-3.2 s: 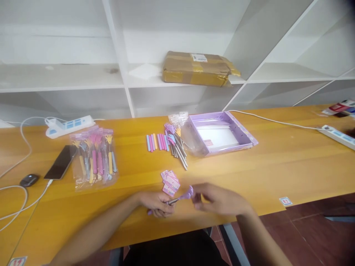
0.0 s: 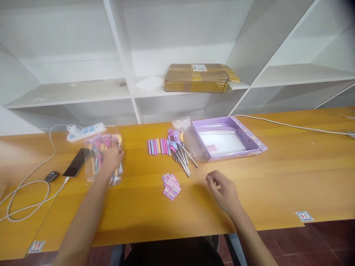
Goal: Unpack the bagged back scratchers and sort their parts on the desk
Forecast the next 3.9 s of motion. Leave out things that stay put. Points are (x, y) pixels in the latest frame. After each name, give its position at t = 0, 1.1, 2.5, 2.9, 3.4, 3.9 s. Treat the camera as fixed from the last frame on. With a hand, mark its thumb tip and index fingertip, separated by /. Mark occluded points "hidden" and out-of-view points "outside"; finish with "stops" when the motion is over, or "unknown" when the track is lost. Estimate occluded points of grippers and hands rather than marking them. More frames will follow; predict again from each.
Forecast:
yellow back scratcher: (115, 157) (153, 206) (148, 213) (153, 211) (166, 200) (170, 199)
clear plastic bag: (116, 160) (157, 204) (153, 212) (157, 206) (192, 176) (231, 152)
pink label card: (115, 137) (178, 188) (176, 186) (171, 183) hidden hidden
left hand: (121, 151)/(119, 145) (171, 199)/(175, 185) (168, 213)/(176, 211) (165, 216)/(171, 217) (163, 219)/(164, 224) (162, 222)/(164, 221)
right hand: (208, 177)/(210, 185) (186, 189)/(183, 185) (184, 179)/(183, 183) (182, 184)/(179, 188) (192, 181)/(189, 167) (216, 146)/(205, 155)

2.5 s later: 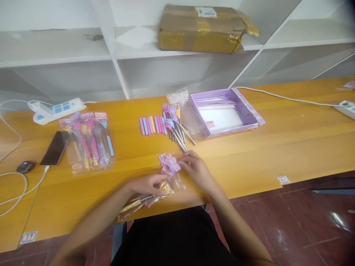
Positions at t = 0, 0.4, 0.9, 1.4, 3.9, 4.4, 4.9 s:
yellow back scratcher: (146, 198) (151, 196) (165, 185) (169, 182) (172, 180) (173, 180) (156, 140)
clear plastic bag: (151, 197) (156, 192) (194, 159) (260, 127) hidden hidden hidden
left hand: (168, 194)/(175, 190) (164, 198)/(170, 197) (163, 202)/(164, 204) (162, 205)/(163, 202) (160, 206)/(158, 198) (161, 203)/(158, 197) (148, 155)/(152, 159)
right hand: (182, 159)/(181, 163) (182, 165)/(178, 169) (195, 162)/(190, 147) (232, 121)/(215, 133) unknown

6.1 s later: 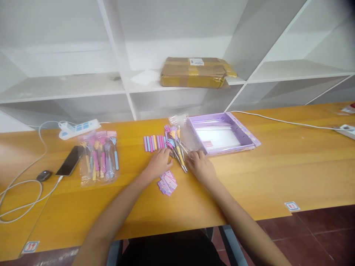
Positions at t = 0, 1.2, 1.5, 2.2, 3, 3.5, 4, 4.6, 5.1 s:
stack of empty clear plastic bags: (185, 134) (185, 134) (185, 134) (189, 132) (187, 134) (184, 136) (186, 141) (179, 141) (155, 122)
purple display tray: (222, 134) (224, 132) (225, 131) (229, 132) stops
bunch of metal back scratcher shafts: (175, 149) (175, 149) (175, 149) (175, 150) (168, 151) stops
left hand: (171, 159)/(172, 154) (189, 144)/(186, 133) (199, 143)/(190, 130) (183, 145)/(184, 141) (173, 143)/(175, 143) (175, 144)/(177, 144) unknown
right hand: (190, 159)/(191, 155) (204, 139)/(204, 136) (206, 145)/(208, 144) (188, 138)/(193, 131) (183, 136)/(190, 129) (182, 142)/(186, 137) (186, 142)/(189, 137) (180, 151)/(181, 156) (198, 139)/(178, 139)

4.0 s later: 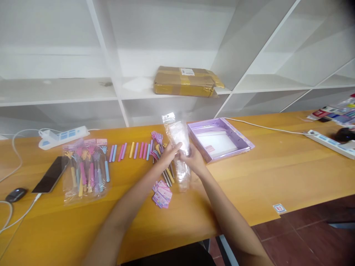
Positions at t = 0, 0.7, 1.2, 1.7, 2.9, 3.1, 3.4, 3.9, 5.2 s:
stack of empty clear plastic bags: (180, 149) (174, 149) (150, 131) (143, 129) (159, 144) (166, 149) (175, 151) (167, 144) (180, 144)
right hand: (181, 150)/(183, 145) (175, 160)/(176, 165) (193, 148)/(173, 147) (193, 153)/(181, 145) (166, 176)/(168, 155) (182, 166)/(187, 145) (192, 155)/(191, 151) (189, 152)/(190, 153) (200, 147)/(201, 147)

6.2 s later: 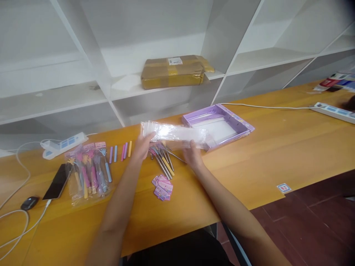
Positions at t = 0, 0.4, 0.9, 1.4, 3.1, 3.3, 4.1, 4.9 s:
stack of empty clear plastic bags: (175, 134) (176, 130) (179, 141) (179, 150) (185, 147) (185, 147) (183, 150) (177, 151)
left hand: (154, 132)/(151, 129) (153, 129)/(150, 130) (157, 144)/(153, 140) (159, 155)/(156, 152) (184, 152)/(184, 148) (187, 152)/(184, 147) (186, 149)/(187, 145) (178, 152)/(181, 142)

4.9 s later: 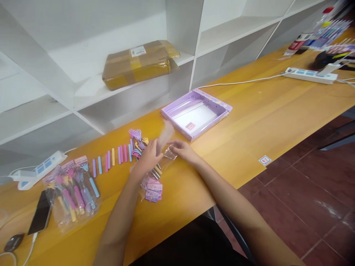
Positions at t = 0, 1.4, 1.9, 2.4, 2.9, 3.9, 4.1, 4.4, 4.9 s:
stack of empty clear plastic bags: (158, 151) (158, 130) (162, 118) (163, 119) (158, 124) (163, 130) stops
left hand: (160, 152)/(162, 141) (152, 129)/(160, 114) (118, 171)/(119, 160) (139, 170)/(147, 167) (156, 115)/(159, 116) (162, 126)/(155, 118) (163, 126)/(156, 118) (152, 130)/(145, 116) (132, 179)/(132, 170)
right hand: (169, 148)/(168, 145) (165, 140)/(168, 121) (167, 119)/(173, 101) (165, 115)/(170, 99) (166, 134)/(166, 121) (162, 141)/(164, 129) (162, 142)/(164, 130) (163, 140)/(166, 129) (141, 162)/(149, 145)

